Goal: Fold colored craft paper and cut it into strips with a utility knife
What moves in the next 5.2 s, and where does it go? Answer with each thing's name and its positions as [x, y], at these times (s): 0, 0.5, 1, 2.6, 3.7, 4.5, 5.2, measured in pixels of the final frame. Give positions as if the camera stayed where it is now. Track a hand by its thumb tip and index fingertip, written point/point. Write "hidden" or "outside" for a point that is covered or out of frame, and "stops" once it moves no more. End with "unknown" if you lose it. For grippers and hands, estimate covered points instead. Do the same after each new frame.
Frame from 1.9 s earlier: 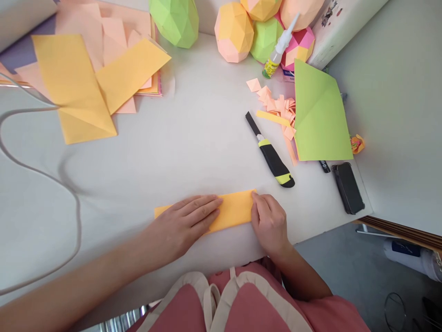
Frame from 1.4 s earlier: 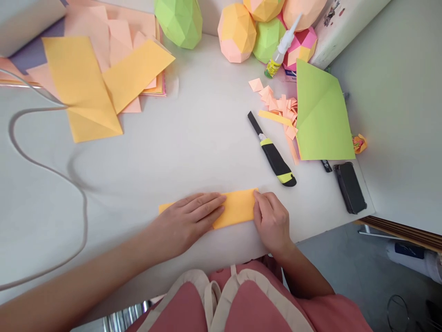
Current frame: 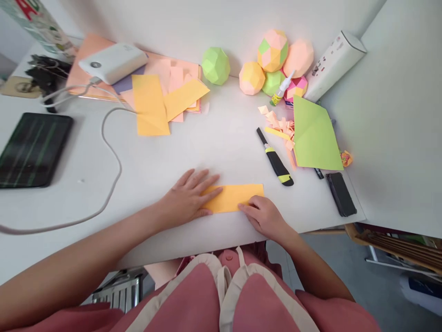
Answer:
folded yellow paper strip: [224, 198] [221, 196] [221, 196] [228, 188] [229, 190] [189, 159] [189, 160]
black and green utility knife: [276, 161] [276, 161] [276, 161] [276, 161] [276, 161] [265, 166] [255, 189]
left hand: [212, 207]/[221, 190] [199, 208]/[209, 179] [199, 207]/[210, 179] [198, 197]/[208, 191] [197, 197]/[206, 192] [209, 193]/[208, 170] [209, 192]/[209, 170]
right hand: [247, 209]/[239, 207] [225, 214]/[208, 212] [250, 211]/[237, 209] [224, 207]/[211, 203] unknown

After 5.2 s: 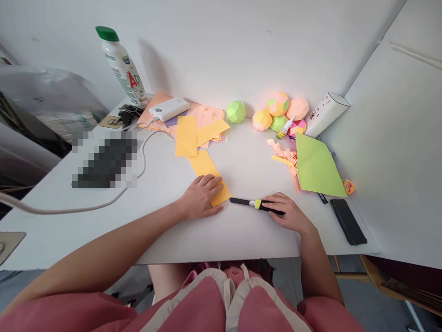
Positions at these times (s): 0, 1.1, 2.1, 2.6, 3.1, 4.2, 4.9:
folded yellow paper strip: [209, 177] [221, 185] [221, 184] [220, 183] [224, 190] [225, 190] [224, 195]
black and green utility knife: [262, 206] [260, 234] [257, 225] [256, 222] [258, 228] [255, 221] [256, 217]
left hand: [222, 205]/[223, 187] [237, 202]/[233, 182] [239, 206]/[241, 185] [239, 208]/[240, 185] [240, 217]/[242, 192] [242, 222]/[239, 192] [236, 206]/[234, 189]
right hand: [271, 209]/[260, 207] [268, 246]/[256, 238] [263, 238]/[252, 228] [263, 233]/[252, 225] [264, 238]/[252, 229] [262, 232]/[250, 223] [263, 228]/[252, 220]

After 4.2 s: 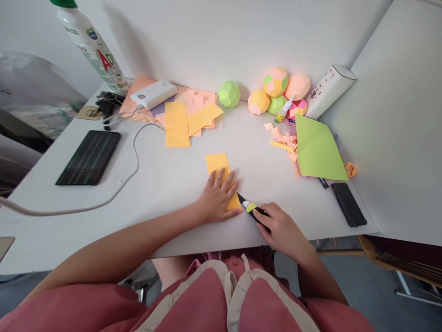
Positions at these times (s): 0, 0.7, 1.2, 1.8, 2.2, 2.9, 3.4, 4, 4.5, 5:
black and green utility knife: [255, 210] [256, 207] [250, 200] [250, 200] [249, 198] [249, 192] [248, 189] [248, 183] [243, 175] [241, 171]
left hand: [241, 211]/[238, 182] [235, 196]/[232, 179] [237, 201]/[231, 171] [236, 196]/[232, 171] [236, 197]/[233, 171] [236, 196]/[232, 171] [233, 183]/[227, 170] [233, 182]/[229, 163] [234, 182]/[227, 156] [232, 183]/[226, 154]
right hand: [262, 221]/[249, 213] [263, 217]/[252, 209] [256, 208]/[246, 203] [257, 209]/[247, 202] [255, 208]/[246, 201] [255, 202]/[245, 195] [252, 197]/[244, 191] [253, 191]/[244, 185] [249, 184]/[241, 179] [246, 181]/[240, 176]

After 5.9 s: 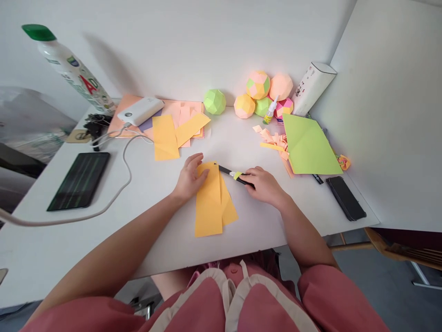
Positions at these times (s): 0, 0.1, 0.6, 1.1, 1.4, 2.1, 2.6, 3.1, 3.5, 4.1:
folded yellow paper strip: [212, 198] [212, 198] [203, 199] [200, 197] [201, 196] [202, 206] [168, 131] stops
black and green utility knife: [240, 178] [249, 174] [251, 177] [255, 179] [242, 183] [245, 181] [247, 180] [247, 180] [245, 181] [243, 177]
left hand: [209, 170]/[206, 155] [204, 167]/[203, 156] [211, 173]/[208, 162] [211, 172]/[211, 163] [209, 169]/[211, 160] [207, 169]/[204, 172] [165, 153]/[165, 144] [167, 155]/[169, 152] [176, 161]/[162, 149] [178, 160]/[170, 149]
right hand: [249, 184]/[238, 179] [258, 180]/[245, 175] [260, 180]/[245, 180] [265, 181]/[249, 183] [254, 184]/[237, 187] [255, 182]/[240, 184] [257, 183]/[241, 181] [255, 184]/[241, 180] [253, 185]/[239, 180] [249, 183]/[237, 176]

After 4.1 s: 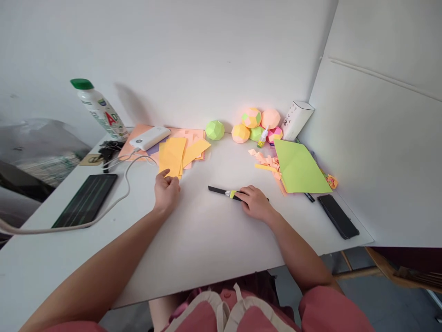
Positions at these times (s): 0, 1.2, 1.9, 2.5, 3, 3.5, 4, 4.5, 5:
left hand: [178, 181]/[171, 171] [183, 180]/[180, 178] [185, 180]/[181, 178] [186, 180]/[182, 178] [185, 180]/[182, 178] [185, 180]/[182, 178] [185, 180]/[183, 179] [199, 194]/[197, 196] [198, 194]/[197, 197]

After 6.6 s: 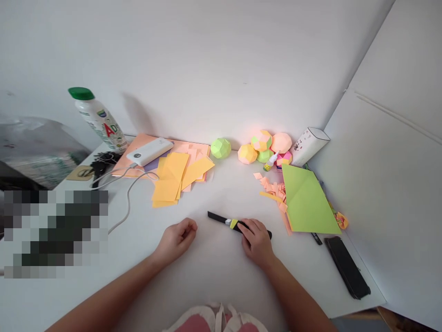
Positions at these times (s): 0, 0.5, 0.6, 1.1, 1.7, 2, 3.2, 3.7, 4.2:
peach, green and yellow paper ball: [261, 140] [261, 140] [261, 140] [261, 140] [261, 140] [261, 140] [261, 140] [261, 140] [259, 186]
left hand: [194, 232]/[192, 233] [194, 229]/[194, 233] [194, 229]/[194, 233] [192, 230]/[191, 231] [192, 231]/[190, 234] [192, 230]/[190, 232] [194, 230]/[190, 231] [194, 228]/[189, 227] [193, 223]/[188, 222]
right hand: [246, 234]/[236, 225] [248, 234]/[238, 225] [248, 234]/[238, 225] [245, 233]/[235, 225] [247, 234]/[236, 225] [245, 235]/[235, 226] [245, 235]/[235, 226] [245, 232]/[238, 225] [258, 197]/[259, 176]

